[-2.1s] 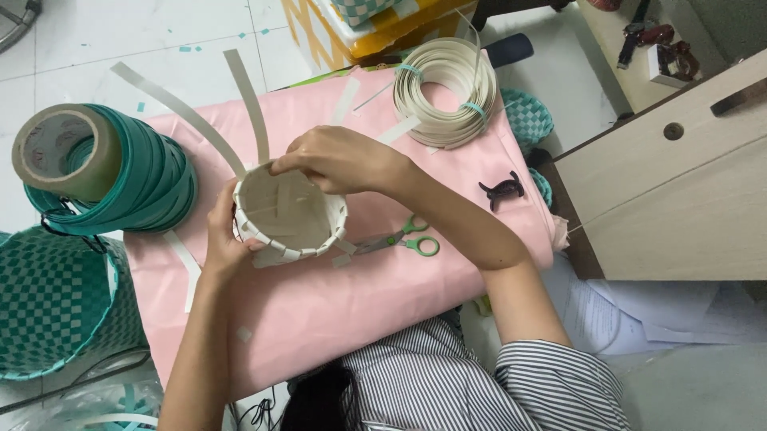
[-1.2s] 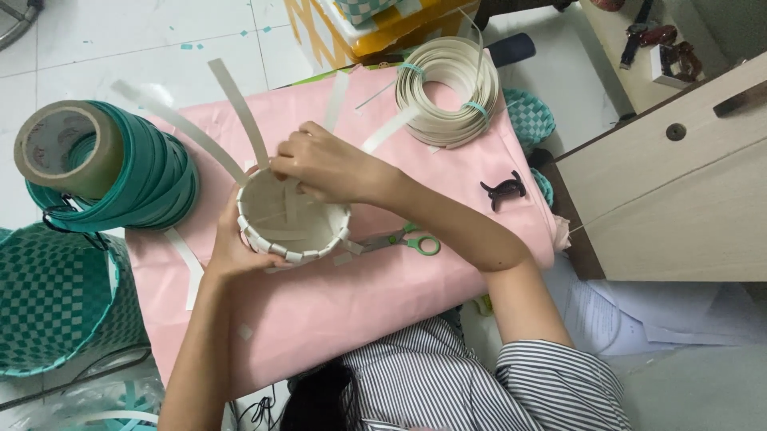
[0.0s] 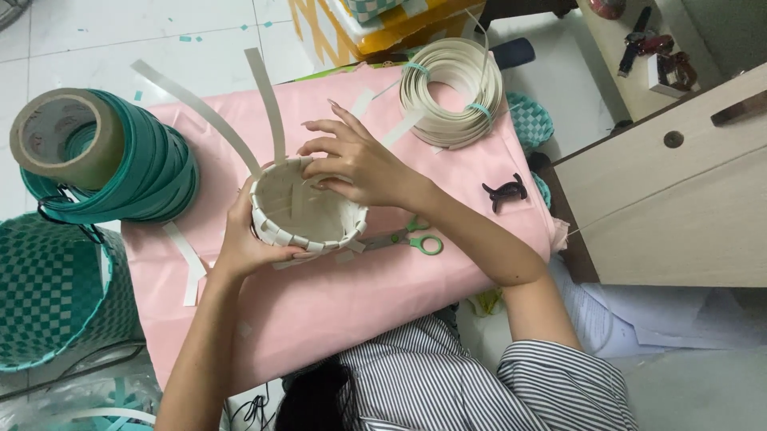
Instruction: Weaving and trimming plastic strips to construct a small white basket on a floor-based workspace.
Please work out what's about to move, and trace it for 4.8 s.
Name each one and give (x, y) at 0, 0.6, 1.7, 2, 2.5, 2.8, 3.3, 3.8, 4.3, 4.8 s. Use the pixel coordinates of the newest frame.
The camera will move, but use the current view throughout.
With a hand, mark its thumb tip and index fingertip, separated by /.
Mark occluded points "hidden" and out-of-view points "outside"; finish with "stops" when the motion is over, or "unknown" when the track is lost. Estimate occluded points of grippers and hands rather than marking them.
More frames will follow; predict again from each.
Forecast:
small white woven basket: (308, 207) (307, 207) (253, 218) (247, 201) (263, 182) (260, 174) (245, 175) stops
green-handled scissors: (404, 237) (404, 237) (404, 237) (397, 249) (391, 251) (337, 238) (313, 221) (307, 218) stops
left hand: (314, 254)/(279, 171) (310, 254)/(283, 185) (288, 199)/(217, 123) (290, 251)/(243, 209) (285, 223)/(241, 196) (308, 244)/(302, 216) (325, 239)/(287, 212) (333, 242)/(279, 212) (332, 243)/(283, 207) (333, 240)/(284, 207)
right hand: (313, 183)/(308, 176) (306, 178)/(307, 172) (440, 251)/(427, 233) (431, 260)/(422, 238) (420, 266)/(402, 245) (362, 249)/(341, 232) (323, 235)/(324, 223) (325, 228)/(320, 217) (321, 236)/(319, 218) (321, 225)/(313, 216)

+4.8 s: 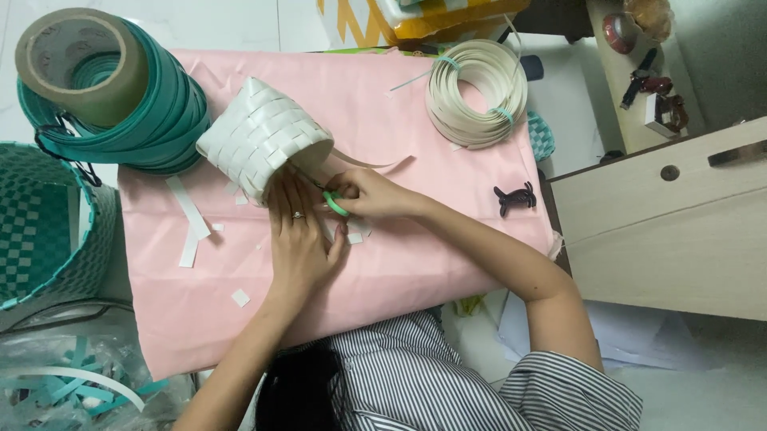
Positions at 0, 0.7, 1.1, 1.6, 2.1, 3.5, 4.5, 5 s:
small white woven basket: (264, 141) (263, 140) (264, 140) (265, 139) (266, 142) (318, 144) (350, 189) (328, 197)
green-handled scissors: (325, 194) (323, 193) (322, 190) (324, 189) (323, 187) (473, 205) stops
left hand: (347, 223)/(302, 180) (346, 223)/(300, 181) (346, 223)/(300, 183) (346, 223)/(303, 183) (346, 222)/(303, 184) (272, 177)/(270, 113) (338, 244)/(326, 134) (310, 247)/(308, 148)
right hand: (337, 206)/(327, 195) (327, 204)/(323, 203) (324, 202)/(322, 205) (326, 200)/(326, 200) (324, 204)/(324, 205) (337, 135)/(308, 100) (352, 154)/(343, 155) (352, 178)/(343, 169)

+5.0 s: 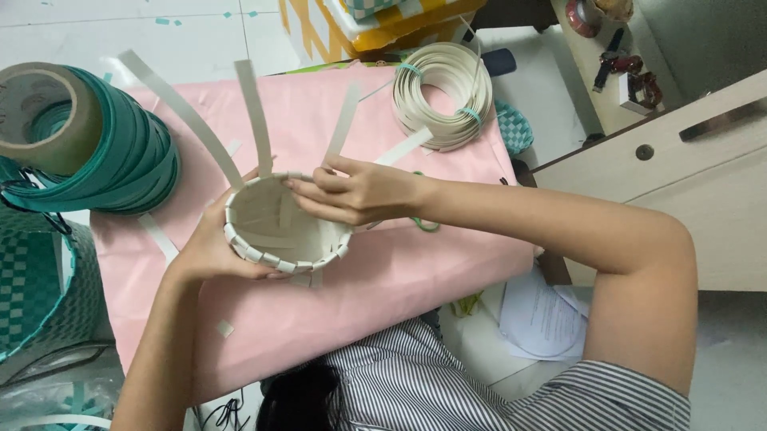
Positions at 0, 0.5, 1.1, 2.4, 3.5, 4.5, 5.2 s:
small white woven basket: (288, 223) (297, 231) (301, 234) (314, 226) stops
left hand: (280, 274)/(266, 176) (290, 282)/(277, 194) (294, 280)/(281, 199) (306, 278)/(290, 204) (333, 266)/(297, 198) (326, 266)/(295, 199) (327, 263)/(299, 202)
right hand: (306, 202)/(296, 194) (297, 194)/(279, 192) (298, 188)/(290, 185) (320, 139)/(303, 111) (321, 183)/(328, 181) (331, 178)/(329, 183) (334, 180)/(333, 188)

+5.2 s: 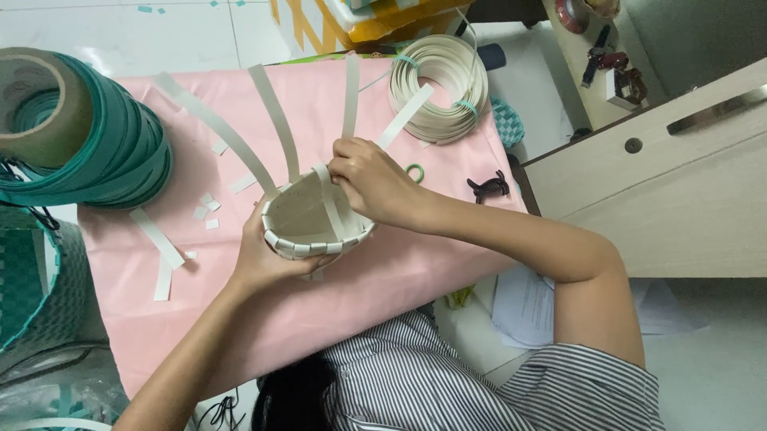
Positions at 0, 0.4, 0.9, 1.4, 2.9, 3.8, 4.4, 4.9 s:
small white woven basket: (316, 215) (325, 216) (324, 218) (319, 221) (321, 221) (324, 217) (328, 241) (326, 242)
left hand: (327, 257)/(298, 195) (334, 260)/(303, 194) (339, 263)/(306, 196) (330, 266)/(304, 200) (320, 264)/(296, 194) (317, 266)/(271, 170) (303, 192)/(307, 177) (292, 199)/(303, 194)
right hand: (335, 173)/(334, 181) (340, 173)/(337, 181) (335, 171)/(331, 174) (332, 171)/(335, 168) (327, 178)/(332, 175) (336, 183)/(336, 183) (323, 192)/(329, 192) (319, 195)/(325, 193)

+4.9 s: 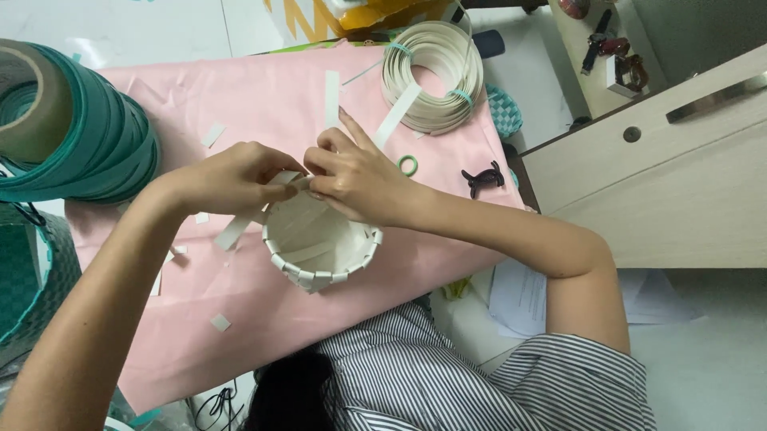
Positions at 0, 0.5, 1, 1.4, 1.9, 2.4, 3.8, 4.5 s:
left hand: (286, 191)/(297, 186) (288, 189)/(298, 182) (286, 191)/(297, 186) (285, 196)/(294, 193) (286, 201)/(294, 200) (284, 208)/(293, 203) (284, 213)/(297, 187) (285, 219)/(297, 194)
right hand: (313, 187)/(320, 185) (316, 187)/(320, 187) (320, 188)/(328, 190) (318, 190)/(325, 191) (321, 194)/(326, 196) (322, 193)/(325, 198) (323, 199)/(328, 203) (324, 200)/(329, 204)

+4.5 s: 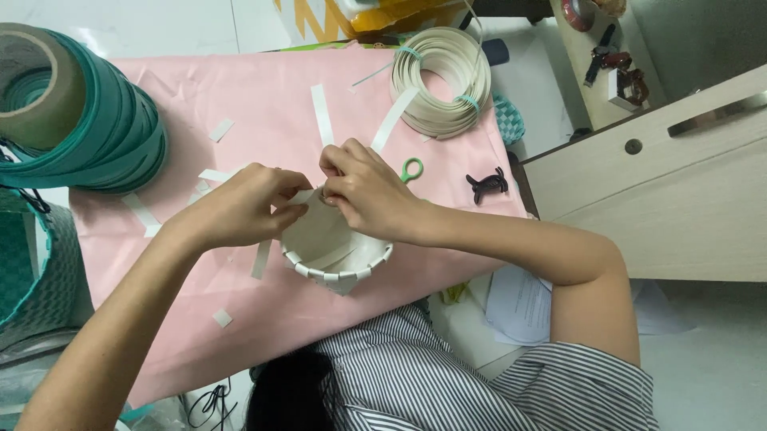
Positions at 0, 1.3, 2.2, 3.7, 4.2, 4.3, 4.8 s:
left hand: (294, 214)/(305, 189) (294, 215)/(298, 213) (292, 215)/(300, 200) (296, 218)/(305, 210) stops
right hand: (332, 196)/(338, 200) (331, 200)/(337, 204) (335, 202)/(339, 202) (334, 195)/(338, 202) (344, 190)/(339, 200) (337, 193)/(339, 199) (335, 192)/(340, 184)

